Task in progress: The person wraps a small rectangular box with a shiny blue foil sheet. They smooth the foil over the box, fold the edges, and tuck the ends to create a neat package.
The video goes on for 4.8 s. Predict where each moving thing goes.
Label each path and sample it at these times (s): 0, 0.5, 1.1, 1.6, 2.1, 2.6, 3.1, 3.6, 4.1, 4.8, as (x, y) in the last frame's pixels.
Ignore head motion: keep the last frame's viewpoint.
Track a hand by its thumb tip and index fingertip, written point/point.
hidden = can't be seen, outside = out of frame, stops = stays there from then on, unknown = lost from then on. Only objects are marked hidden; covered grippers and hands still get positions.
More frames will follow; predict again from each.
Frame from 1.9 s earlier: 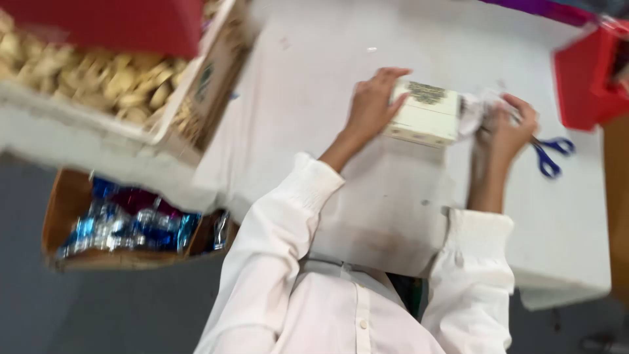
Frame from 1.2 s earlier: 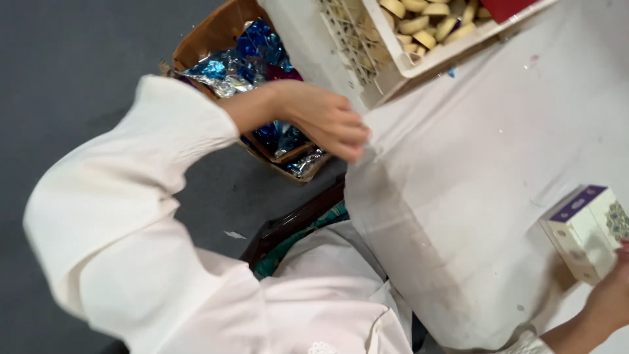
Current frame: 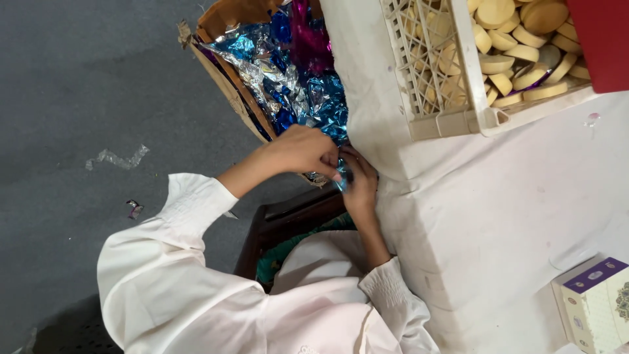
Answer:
shiny blue and silver foil sheet: (340, 169) (364, 169) (439, 338) outside outside outside outside outside outside outside
left hand: (331, 176)/(328, 163) (340, 145)/(322, 143) outside/(473, 347) outside outside outside outside outside outside outside
right hand: (341, 172)/(344, 149) (373, 176)/(366, 176) (432, 334)/(446, 331) outside outside outside outside outside outside outside

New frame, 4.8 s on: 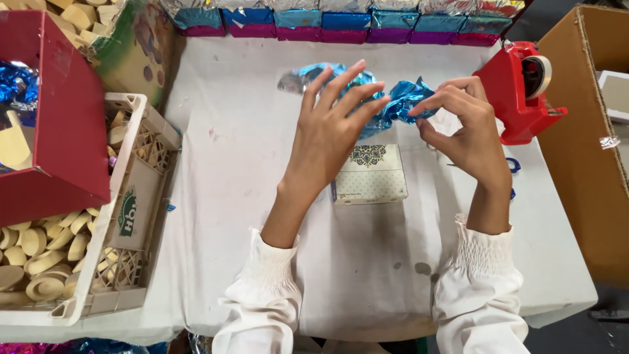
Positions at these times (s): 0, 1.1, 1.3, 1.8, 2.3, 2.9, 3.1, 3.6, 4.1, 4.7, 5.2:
shiny blue and silver foil sheet: (378, 103) (373, 116) (375, 114) (369, 109) (366, 122) (358, 118) (364, 111) (397, 106) (391, 98) (394, 103) (385, 111)
left hand: (373, 113)/(388, 95) (369, 124)/(389, 75) (370, 124)/(390, 76) (359, 117)/(373, 78) (359, 113)/(368, 85) (336, 94)/(340, 92) (325, 87)/(324, 73) (348, 102)/(348, 98) (358, 124)/(361, 117) (383, 108)/(378, 104) (371, 97)/(366, 94)
right hand: (420, 126)/(415, 110) (385, 132)/(387, 114) (387, 132)/(389, 121) (393, 133)/(397, 122) (392, 141)/(393, 126) (403, 138)/(403, 124) (409, 137)/(407, 124) (440, 86)/(478, 74) (419, 97)/(430, 87) (407, 107)/(411, 106) (401, 110)/(407, 107)

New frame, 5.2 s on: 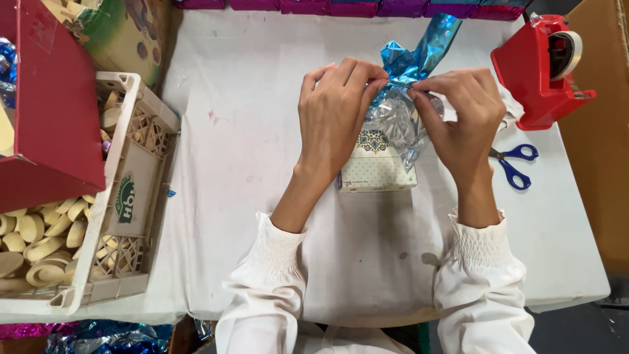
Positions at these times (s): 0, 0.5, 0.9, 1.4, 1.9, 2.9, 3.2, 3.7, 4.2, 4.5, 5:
shiny blue and silver foil sheet: (398, 93) (392, 99) (383, 103) (411, 77) (430, 64) (409, 90) (380, 118) (380, 128) (397, 137) (397, 144) (389, 135)
left hand: (383, 78)/(378, 75) (375, 77)/(370, 78) (331, 56)/(326, 51) (310, 47)/(296, 42) (365, 77)/(329, 28) (336, 61)/(343, 51) (372, 75)/(378, 66) (378, 80)/(386, 67) (384, 84)/(405, 62) (385, 91)/(398, 79) (362, 65)/(357, 46)
right hand: (415, 93)/(421, 90) (411, 95)/(421, 98) (446, 80)/(458, 79) (514, 54)/(542, 43) (529, 58)/(550, 52) (490, 71)/(512, 39) (402, 96)/(439, 59) (404, 98)/(418, 86) (413, 93)/(417, 91) (413, 93)/(420, 93) (427, 88)/(424, 83)

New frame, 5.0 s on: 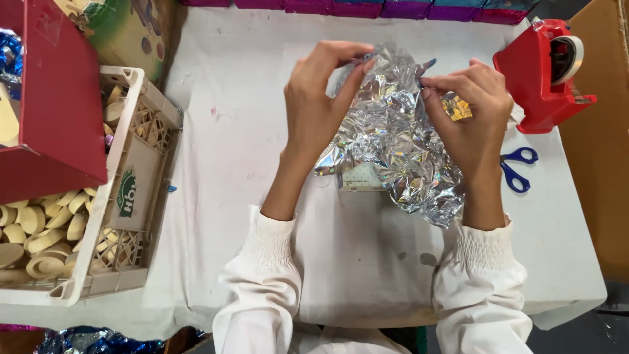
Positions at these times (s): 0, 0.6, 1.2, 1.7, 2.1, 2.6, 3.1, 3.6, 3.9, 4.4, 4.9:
shiny blue and silver foil sheet: (393, 136) (399, 139) (380, 132) (384, 132) (383, 123) (372, 107) (370, 131) (373, 125) (373, 123) (372, 130) (381, 139)
left hand: (368, 65)/(364, 46) (399, 100)/(356, 26) (383, 66)/(327, 23) (417, 105)/(401, 92) (414, 114)/(406, 98) (393, 99)/(387, 97) (396, 99)/(387, 91) (381, 92)/(378, 94) (381, 94)/(377, 97) (383, 101)/(380, 96) (390, 106)/(387, 104)
right hand: (432, 89)/(429, 84) (428, 91)/(428, 86) (416, 98)/(421, 103) (438, 94)/(444, 101) (439, 94)/(443, 100) (416, 89)/(428, 90) (417, 91)/(419, 86) (409, 95)/(418, 97) (413, 95)/(420, 98) (424, 84)/(426, 86) (432, 79)/(438, 87)

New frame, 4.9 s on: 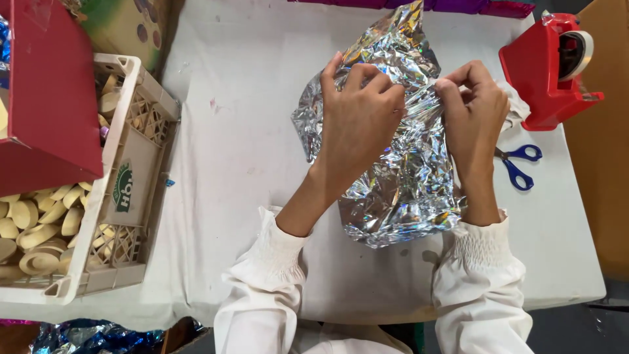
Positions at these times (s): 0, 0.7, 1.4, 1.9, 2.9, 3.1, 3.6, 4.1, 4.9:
shiny blue and silver foil sheet: (388, 138) (379, 159) (389, 129) (409, 100) (417, 84) (419, 85) (380, 83) (403, 78) (367, 70)
left hand: (399, 104)/(396, 102) (430, 117)/(422, 41) (400, 89)/(384, 14) (313, 39)/(305, 45) (346, 35)/(306, 14) (372, 53)/(292, 5) (350, 57)/(326, 3) (384, 79)/(405, 30) (400, 81)/(395, 82)
right hand: (443, 78)/(448, 85) (440, 88)/(441, 85) (436, 100)/(442, 80) (492, 63)/(516, 45) (472, 72)/(482, 50) (478, 63)/(508, 26) (406, 126)/(479, 36) (418, 95)/(431, 70) (424, 95)/(424, 94)

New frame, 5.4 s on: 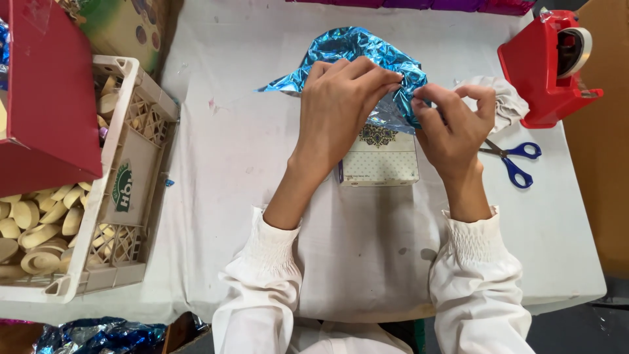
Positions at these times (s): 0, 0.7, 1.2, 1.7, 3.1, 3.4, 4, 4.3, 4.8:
shiny blue and silver foil sheet: (356, 67) (362, 81) (357, 81) (356, 79) (357, 45) (362, 42) (373, 40) (382, 43) (382, 51)
left hand: (394, 84)/(395, 78) (389, 79)/(384, 78) (385, 78)/(382, 75) (395, 86)/(404, 75) (370, 55)/(346, 36) (392, 73)/(376, 57) (392, 73)/(364, 68) (383, 70)/(350, 64) (373, 67)/(346, 64)
right hand: (418, 99)/(421, 108) (415, 101)/(417, 113) (413, 99)/(414, 110) (405, 102)/(407, 110) (401, 108)/(415, 94) (382, 107)/(411, 79) (401, 100)/(400, 96) (394, 102)/(392, 103) (379, 107)/(378, 103)

